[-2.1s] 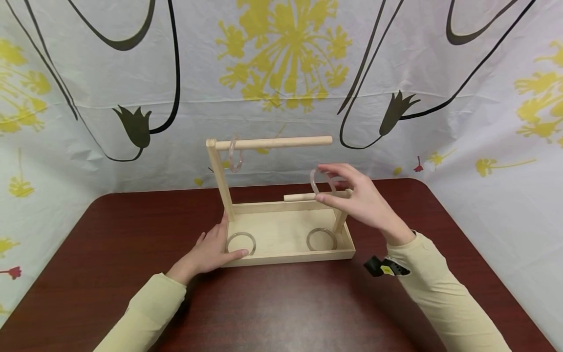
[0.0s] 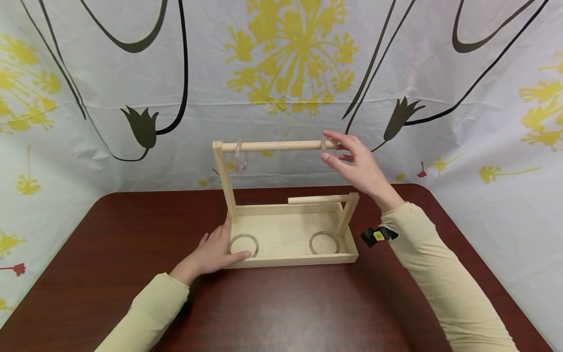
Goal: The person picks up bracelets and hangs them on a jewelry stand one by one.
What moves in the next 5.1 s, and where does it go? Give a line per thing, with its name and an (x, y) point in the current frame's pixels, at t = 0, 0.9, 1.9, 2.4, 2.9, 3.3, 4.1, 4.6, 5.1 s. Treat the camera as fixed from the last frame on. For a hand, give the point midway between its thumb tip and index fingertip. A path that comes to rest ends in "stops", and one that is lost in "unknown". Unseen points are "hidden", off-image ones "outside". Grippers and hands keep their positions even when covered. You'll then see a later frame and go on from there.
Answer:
translucent pink bracelet: (324, 151) (314, 151) (305, 153) (297, 154) (287, 154) (278, 155) (272, 155) stops
right hand: (329, 144) (318, 143) (309, 144) (300, 145) (288, 147) (280, 148) (274, 148) (277, 148) (302, 145)

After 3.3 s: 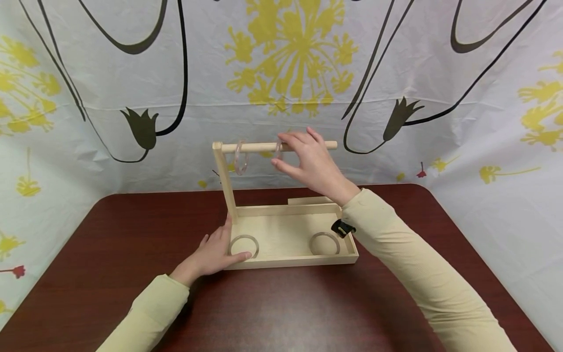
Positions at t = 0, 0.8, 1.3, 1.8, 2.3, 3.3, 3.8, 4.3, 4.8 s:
right hand: (280, 149) (273, 148) (277, 148) (302, 146) (331, 151) (358, 201) (355, 219) (351, 231) (349, 234)

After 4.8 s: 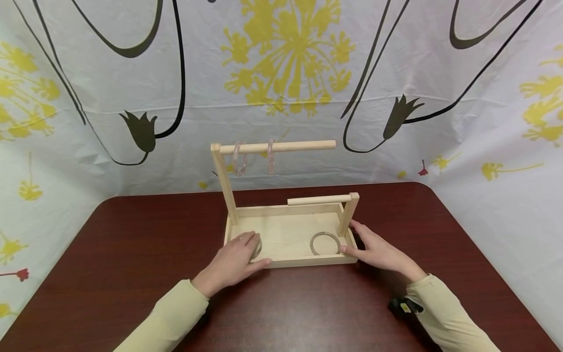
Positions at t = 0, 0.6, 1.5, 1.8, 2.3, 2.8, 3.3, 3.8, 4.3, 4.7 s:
translucent gray bracelet: (249, 246) (259, 242) (264, 240) (267, 237) (268, 237) (271, 237) (276, 231) (276, 226) (275, 218) (276, 212)
left hand: (269, 249) (278, 241) (278, 237) (277, 236) (278, 237) (282, 236) (288, 230) (288, 224) (285, 213) (285, 209)

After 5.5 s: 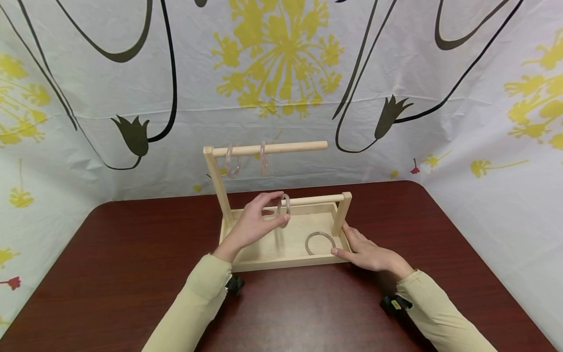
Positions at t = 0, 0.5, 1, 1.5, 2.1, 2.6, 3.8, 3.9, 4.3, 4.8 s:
translucent gray bracelet: (284, 210) (292, 209) (300, 207) (306, 206) (313, 206) (322, 205) (332, 204) stops
left hand: (292, 205) (298, 205) (306, 202) (311, 202) (320, 204) (328, 203) (337, 200) (336, 200) (329, 203) (313, 205)

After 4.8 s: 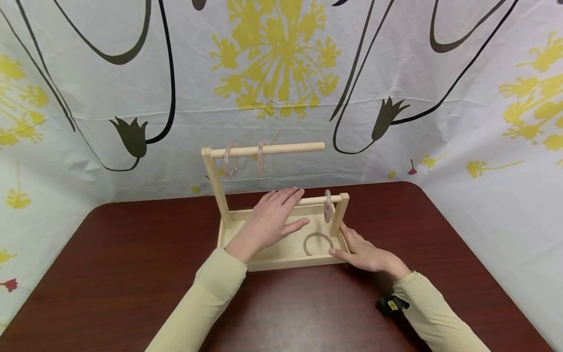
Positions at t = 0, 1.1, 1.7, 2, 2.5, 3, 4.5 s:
translucent gray bracelet: (318, 245) (318, 245) (318, 245) (318, 245) (318, 245) (318, 245) (276, 244)
left hand: (311, 206) (283, 217) (298, 228) (308, 233) (318, 242) (315, 252) (274, 252)

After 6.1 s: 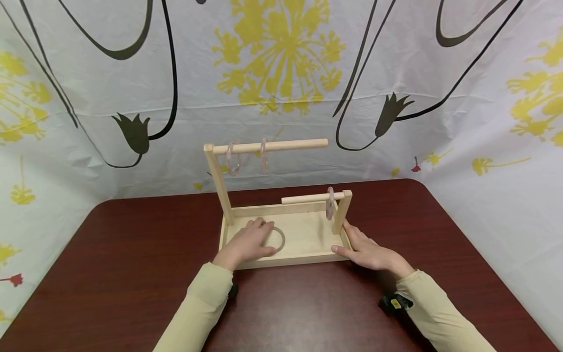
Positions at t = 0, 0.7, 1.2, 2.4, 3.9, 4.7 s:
translucent gray bracelet: (272, 240) (270, 243) (267, 240) (270, 228) (279, 209) (295, 205)
left hand: (280, 238) (279, 243) (275, 238) (279, 226) (287, 207) (302, 204)

